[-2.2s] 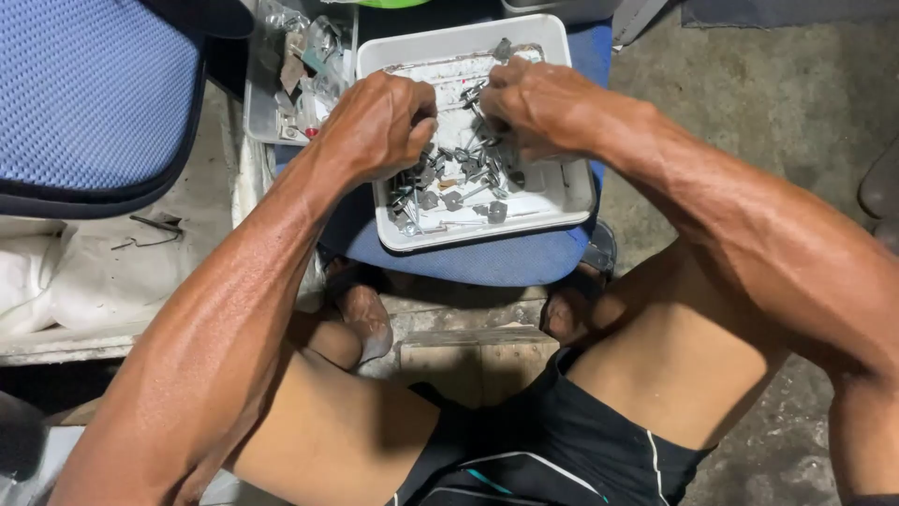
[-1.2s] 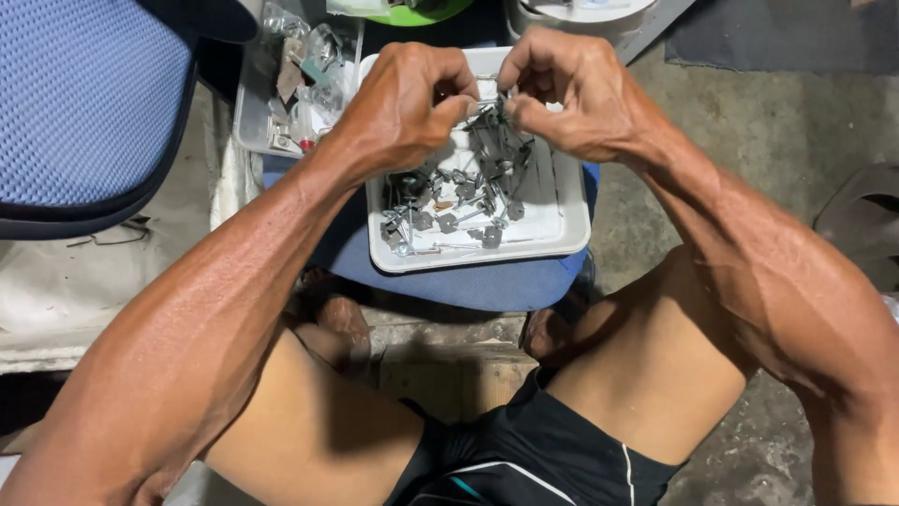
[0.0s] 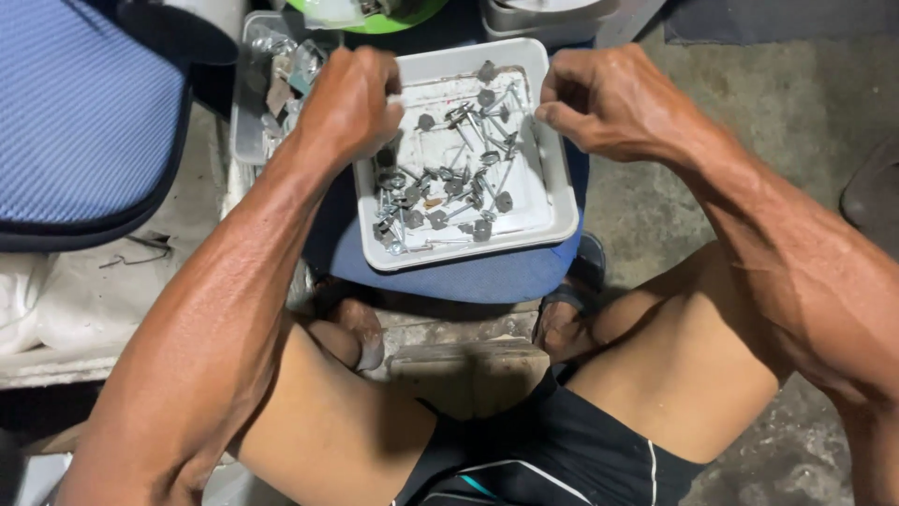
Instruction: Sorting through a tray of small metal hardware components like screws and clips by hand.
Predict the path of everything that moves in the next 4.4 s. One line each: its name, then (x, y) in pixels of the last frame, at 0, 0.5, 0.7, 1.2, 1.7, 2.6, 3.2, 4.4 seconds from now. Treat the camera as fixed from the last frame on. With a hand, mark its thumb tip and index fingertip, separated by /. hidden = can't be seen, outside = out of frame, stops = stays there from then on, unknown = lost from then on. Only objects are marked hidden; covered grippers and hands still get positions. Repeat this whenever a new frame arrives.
silver roofing nail: hidden hidden hidden (462, 143) (461, 105) (498, 96) hidden hidden
left hand: (380, 108)/(394, 112) (392, 123)/(407, 129) (416, 127)/(416, 132) (436, 142)/(433, 152) (445, 112)/(435, 136) (414, 95)/(409, 81) (430, 136)/(427, 128) (454, 111)/(441, 117)
right hand: (543, 109)/(553, 111) (502, 118)/(507, 112) (470, 154)/(475, 159) (475, 136)/(480, 134) (475, 97)/(479, 86) (507, 91)/(505, 95) (484, 128)/(478, 115) (463, 119)/(471, 110)

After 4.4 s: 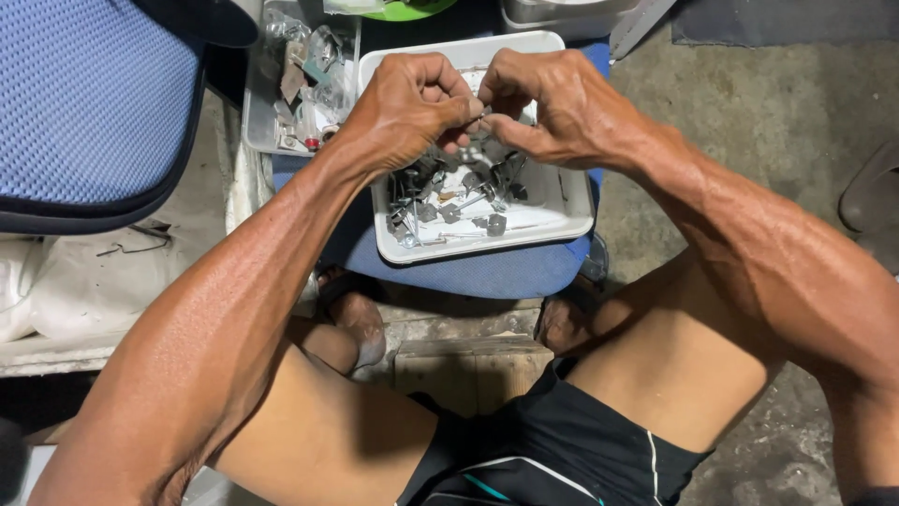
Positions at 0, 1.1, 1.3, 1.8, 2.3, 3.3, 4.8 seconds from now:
silver roofing nail: hidden hidden hidden hidden (471, 129) (468, 93) hidden
left hand: (478, 104)/(466, 110) (442, 114)/(446, 126) (449, 111)/(455, 121) (433, 151)/(422, 148) (443, 130)/(449, 132) (469, 93)/(459, 92) (465, 144)/(449, 155)
right hand: (489, 112)/(496, 103) (480, 152)/(493, 135) (475, 147)/(493, 141) (484, 160)/(488, 165) (480, 129)/(474, 125) (469, 95)/(488, 106) (529, 145)/(523, 140)

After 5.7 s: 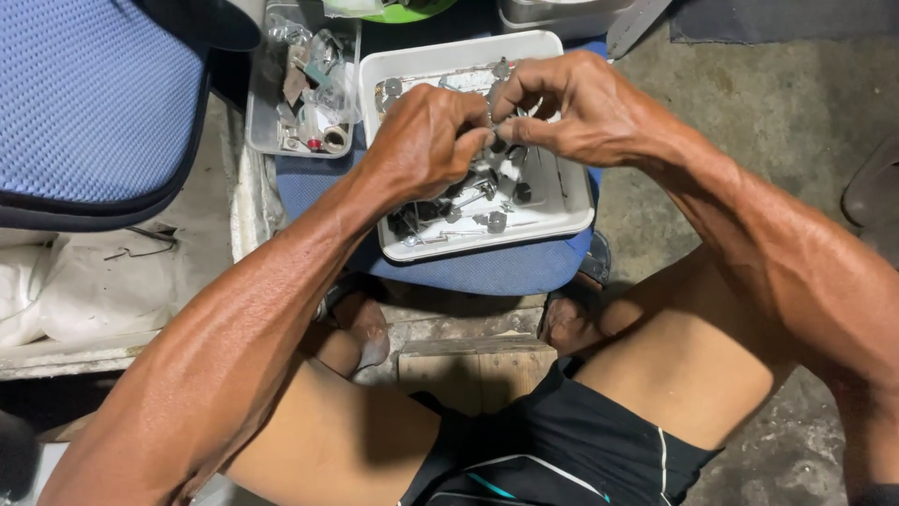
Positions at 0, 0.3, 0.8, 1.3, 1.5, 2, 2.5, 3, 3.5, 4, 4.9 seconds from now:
silver roofing nail: (493, 126) (500, 115) (500, 93) hidden hidden hidden hidden hidden hidden hidden hidden
silver roofing nail: hidden hidden hidden hidden hidden (487, 122) (493, 99) hidden hidden hidden hidden
silver roofing nail: hidden hidden hidden hidden hidden hidden hidden hidden (478, 178) (484, 146) (501, 114)
left hand: (485, 127)/(474, 148) (483, 116)/(470, 134) (489, 99)/(473, 110) (459, 104)/(445, 94) (442, 114)/(433, 121) (468, 120)/(464, 138) (464, 103)/(468, 116) (470, 138)/(456, 121) (466, 178)/(466, 160) (461, 144)/(452, 173) (456, 131)/(449, 131)
right hand: (500, 131)/(499, 122) (511, 105)/(514, 95) (506, 89)/(506, 97) (513, 123)/(508, 94) (514, 191)/(497, 177) (508, 115)/(502, 98) (501, 96)/(500, 98) (513, 124)/(515, 94) (492, 178)/(485, 178) (487, 144)/(498, 143) (518, 117)/(532, 111)

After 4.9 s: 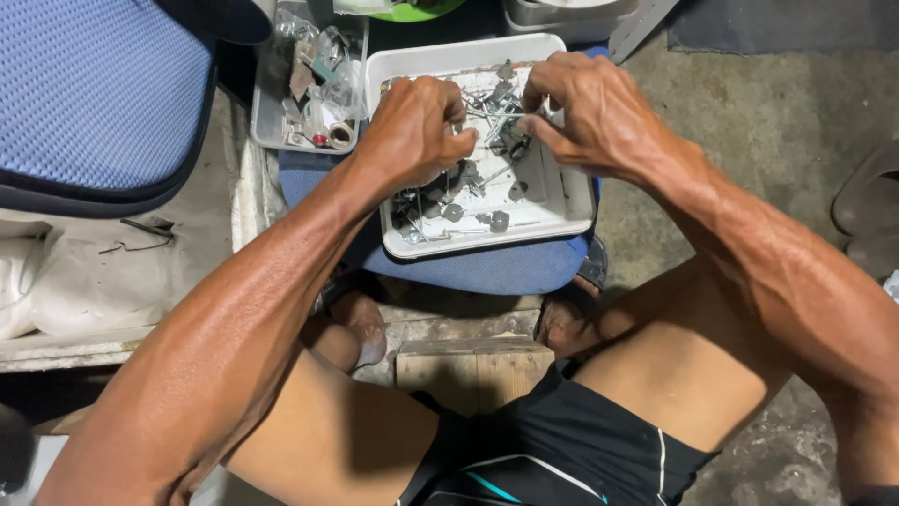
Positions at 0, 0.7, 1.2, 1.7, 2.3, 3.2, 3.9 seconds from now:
left hand: (462, 131)/(455, 131) (492, 126)/(491, 136) (497, 120)/(494, 104) (503, 121)/(495, 127) (448, 134)/(446, 137) (494, 118)/(485, 134) (494, 131)/(489, 123)
right hand: (525, 119)/(539, 113) (521, 103)/(524, 104) (506, 106)/(512, 108) (502, 127)/(508, 113) (530, 158)/(516, 146) (505, 123)/(512, 122) (526, 122)/(527, 111)

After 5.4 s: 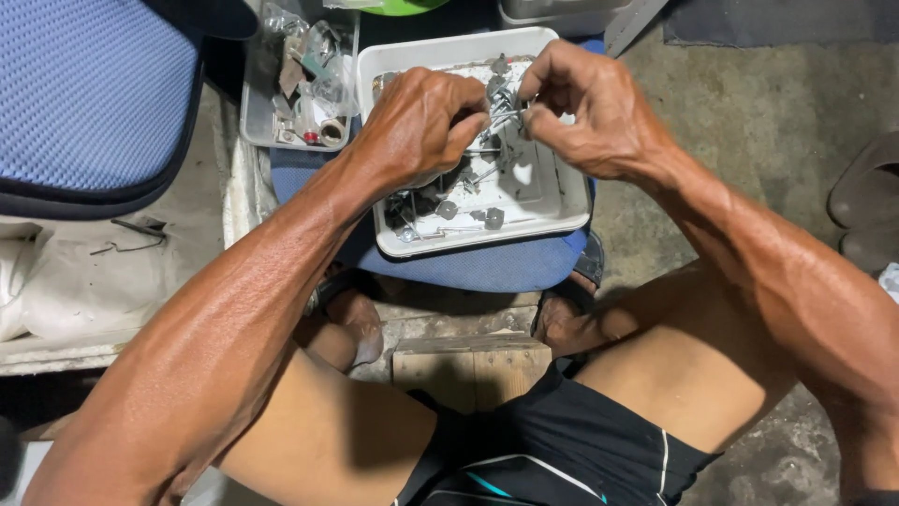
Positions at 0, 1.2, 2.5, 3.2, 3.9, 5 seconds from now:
silver roofing nail: hidden hidden (490, 137) (498, 78) (522, 108) hidden
left hand: (479, 111)/(469, 132) (450, 114)/(448, 93) (453, 136)/(454, 153) (489, 68)/(478, 76) (469, 130)/(463, 122) (461, 106)/(461, 107)
right hand: (535, 107)/(528, 98) (540, 131)/(521, 129) (500, 136)/(502, 127) (489, 92)/(508, 73) (548, 107)/(552, 104) (478, 106)/(471, 100)

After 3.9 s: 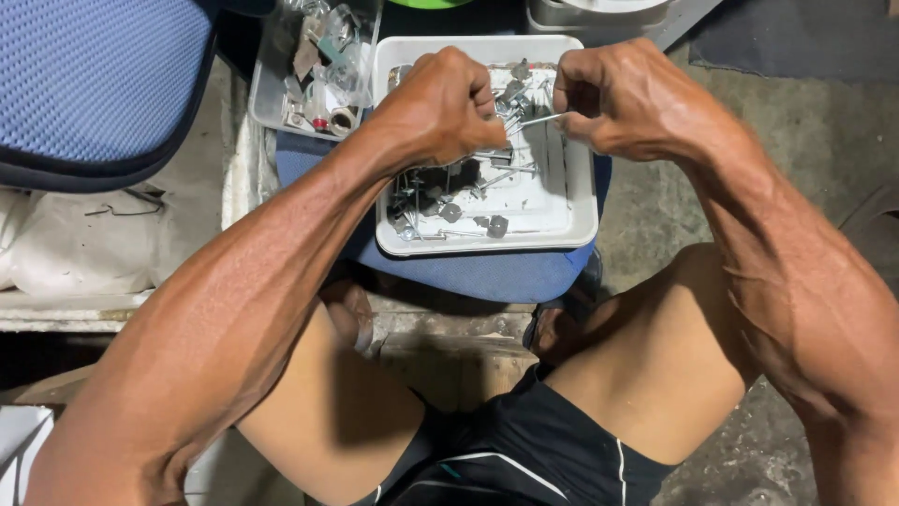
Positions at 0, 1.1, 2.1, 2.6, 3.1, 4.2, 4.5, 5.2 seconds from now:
silver roofing nail: hidden (500, 107) (546, 70) (536, 106) hidden hidden hidden hidden
left hand: (486, 136)/(480, 127) (481, 111)/(480, 113) (544, 72)/(529, 66) (456, 82)/(458, 97) (451, 111)/(458, 102) (496, 77)/(485, 64) (502, 79)/(485, 69) (451, 92)/(431, 85)
right hand: (568, 121)/(572, 119) (498, 115)/(491, 107) (537, 69)/(547, 76) (544, 107)/(544, 111) (515, 115)/(505, 117) (506, 77)/(507, 63) (523, 87)/(522, 73) (514, 86)/(510, 94)

